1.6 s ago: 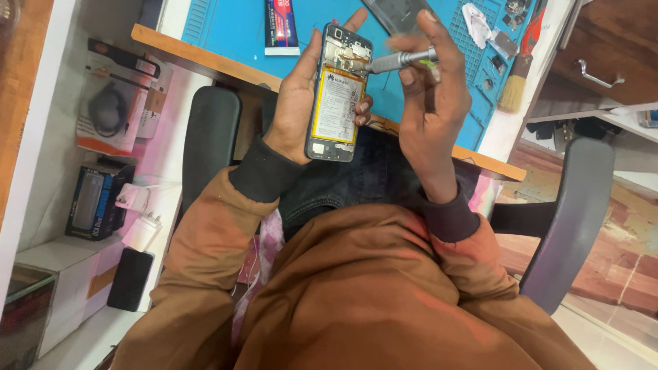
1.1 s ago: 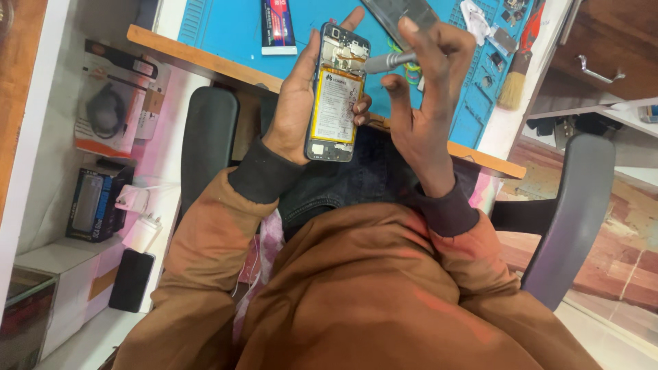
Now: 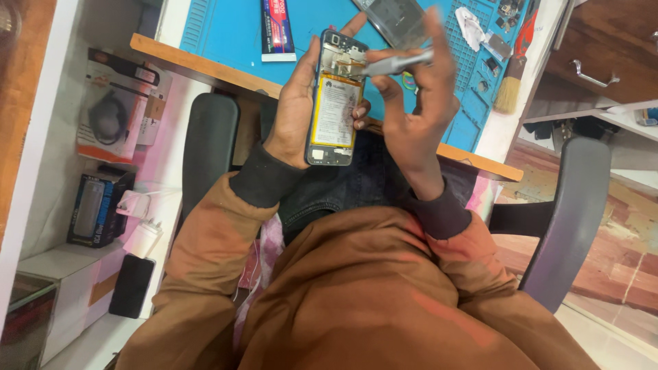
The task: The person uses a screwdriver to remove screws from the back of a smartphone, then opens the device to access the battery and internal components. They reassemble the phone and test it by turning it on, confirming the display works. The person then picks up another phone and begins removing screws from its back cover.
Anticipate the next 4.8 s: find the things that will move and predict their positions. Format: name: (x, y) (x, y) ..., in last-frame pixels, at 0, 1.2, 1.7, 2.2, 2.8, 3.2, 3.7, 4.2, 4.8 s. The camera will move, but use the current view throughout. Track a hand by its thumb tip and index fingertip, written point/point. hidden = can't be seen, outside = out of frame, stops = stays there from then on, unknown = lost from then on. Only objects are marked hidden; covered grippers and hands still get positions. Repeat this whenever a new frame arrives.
blue Honor smartphone: (337, 99) (355, 107) (356, 107) (360, 107) (360, 106) (359, 106) (358, 107) (358, 105) (363, 103)
silver precision screwdriver: (395, 64) (456, 65) stops
left hand: (312, 35)/(364, 18) (336, 91)/(390, 37) (346, 76)/(391, 47) (360, 87)/(388, 40) (369, 88)/(389, 51) (372, 81)/(388, 55) (354, 70)/(387, 50) (356, 69)/(374, 68) (358, 72)/(374, 22)
right hand: (375, 76)/(440, 17) (391, 92)/(399, 80) (387, 95)/(398, 81) (390, 96)/(399, 84) (387, 97)/(396, 87) (386, 98)/(394, 86) (387, 97)/(394, 82) (372, 105)/(385, 79) (360, 121)/(387, 67)

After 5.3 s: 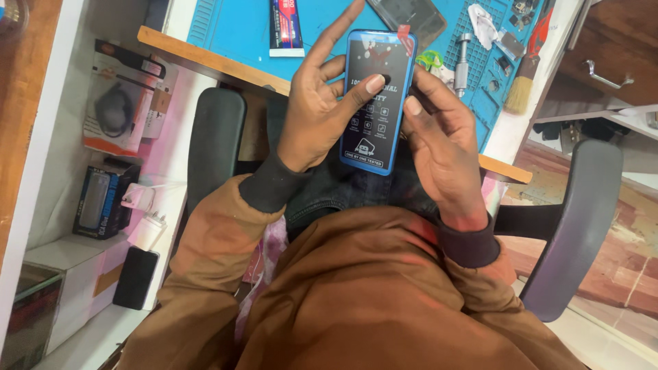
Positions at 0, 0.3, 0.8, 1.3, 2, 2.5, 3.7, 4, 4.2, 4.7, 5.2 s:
blue Honor smartphone: (376, 102) (377, 104) (379, 105) (368, 98) (359, 92) (357, 92) (367, 89) (371, 98) stops
left hand: (384, 87)/(354, 7) (382, 89)/(363, 15) (385, 90)/(365, 33) (374, 76)/(351, 28) (360, 65)/(333, 28) (359, 67)/(329, 28) (340, 56)/(342, 30) (368, 76)/(348, 33) (376, 77)/(351, 31) (374, 79)/(349, 37) (359, 67)/(352, 39)
right hand: (409, 103)/(405, 63) (415, 106)/(406, 64) (417, 110)/(405, 70) (373, 174)/(373, 124) (371, 157)/(364, 138) (356, 166)/(364, 126) (364, 161)/(406, 101) (366, 153)/(415, 87) (362, 156)/(411, 90) (360, 168)/(409, 94) (354, 176)/(411, 90)

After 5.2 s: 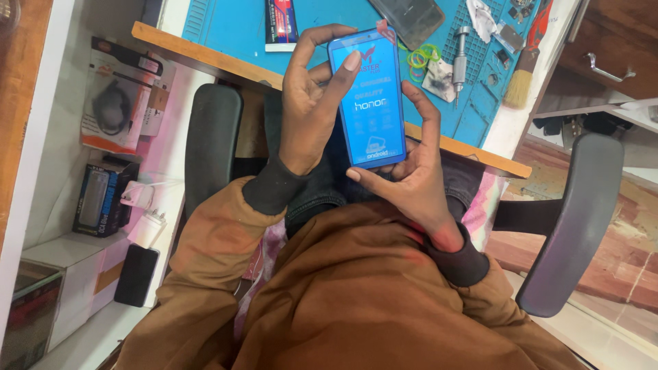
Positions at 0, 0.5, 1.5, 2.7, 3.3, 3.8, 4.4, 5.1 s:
blue Honor smartphone: (368, 99) (375, 100) (430, 26) (388, 27) (418, 44) (405, 47) (372, 49) (384, 44)
left hand: (355, 62)/(348, 34) (356, 62)/(364, 33) outside outside outside outside outside outside
right hand: (352, 173)/(408, 85) (365, 155)/(413, 87) (431, 115)/(422, 95) (427, 121)/(426, 105) (406, 133)/(407, 117) (396, 134)/(410, 121) (387, 152)/(401, 132) (388, 158)/(395, 135)

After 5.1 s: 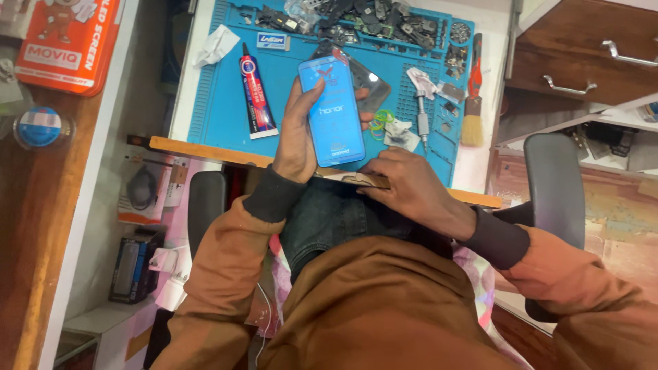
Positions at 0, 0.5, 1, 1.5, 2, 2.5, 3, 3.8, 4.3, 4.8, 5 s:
blue Honor smartphone: (332, 111) (317, 105) (281, 106) (313, 129) (312, 130) (311, 130) (289, 131) stops
black phone back cover: (365, 82) (365, 82) (340, 79) (374, 64) (407, 62) (370, 88) (340, 110) (314, 101) (337, 113) (352, 122) (347, 123)
crumpled white tissue: (401, 135) (401, 135) (401, 135) (401, 135) (401, 135) (401, 135) (392, 139) (398, 131) (364, 123) (329, 121) (317, 153)
left hand: (317, 81)/(333, 65) (306, 72)/(327, 63) (294, 74)/(299, 77) (331, 108)/(309, 94) (330, 113)/(297, 90) (322, 114)/(288, 87) (291, 89)/(355, 74) (276, 80)/(327, 68) (305, 91)/(353, 75) (328, 94)/(363, 81) (322, 91)/(355, 65)
right hand: (363, 196)/(365, 176) (361, 175)/(357, 152) (347, 102)/(364, 59) (391, 66)/(389, 52) (433, 73)/(425, 60) (400, 117)/(392, 79) (396, 113)/(387, 103) (412, 129)/(422, 125) (381, 128)/(378, 111) (360, 154)/(340, 128) (349, 168)/(331, 153)

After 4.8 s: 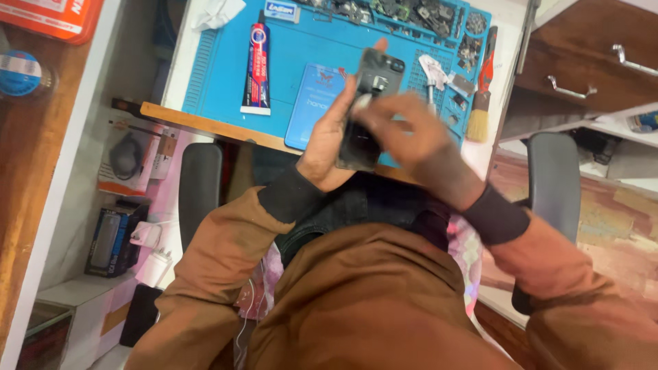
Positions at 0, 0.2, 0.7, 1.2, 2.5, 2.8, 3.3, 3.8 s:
black phone back cover: (369, 109) (364, 109) (343, 98) (345, 96) (373, 125) (374, 122) (370, 116) (360, 112)
crumpled white tissue: (362, 104) (345, 137) (343, 147) (372, 119) (392, 123) (440, 93) (417, 122) (391, 139)
left hand: (346, 77)/(383, 67) (342, 73)/(378, 49) (305, 69)/(345, 44) (309, 71)/(350, 42) (340, 88)/(382, 62) (336, 85)/(385, 57) (333, 76)/(383, 53) (321, 78)/(367, 49)
right hand: (373, 144)/(358, 115) (362, 158)/(346, 140) (360, 167)/(346, 151) (378, 130)/(370, 111) (383, 130)/(375, 107) (420, 95)/(423, 79) (398, 126)/(399, 111) (378, 149)/(376, 131)

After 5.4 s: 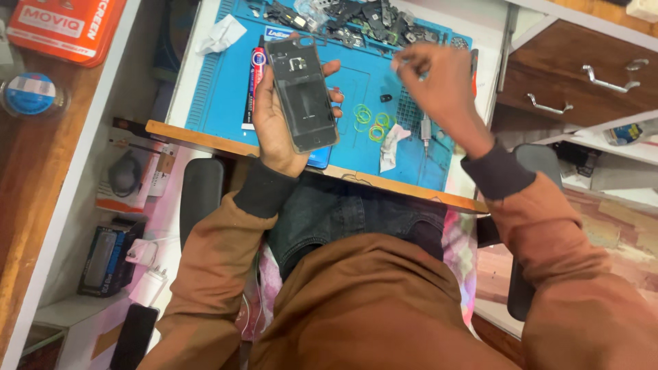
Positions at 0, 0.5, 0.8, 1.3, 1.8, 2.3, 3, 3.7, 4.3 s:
black phone back cover: (302, 95) (305, 91) (299, 82) (342, 122) (347, 139) (346, 144) (347, 141) (346, 144) (334, 147)
left hand: (265, 68)/(304, 41) (261, 58)/(298, 21) (253, 55)/(290, 17) (310, 80)/(353, 51) (345, 102)/(370, 88) (350, 107)/(370, 93) (346, 105)/(365, 90) (347, 106)/(368, 93) (341, 104)/(355, 98)

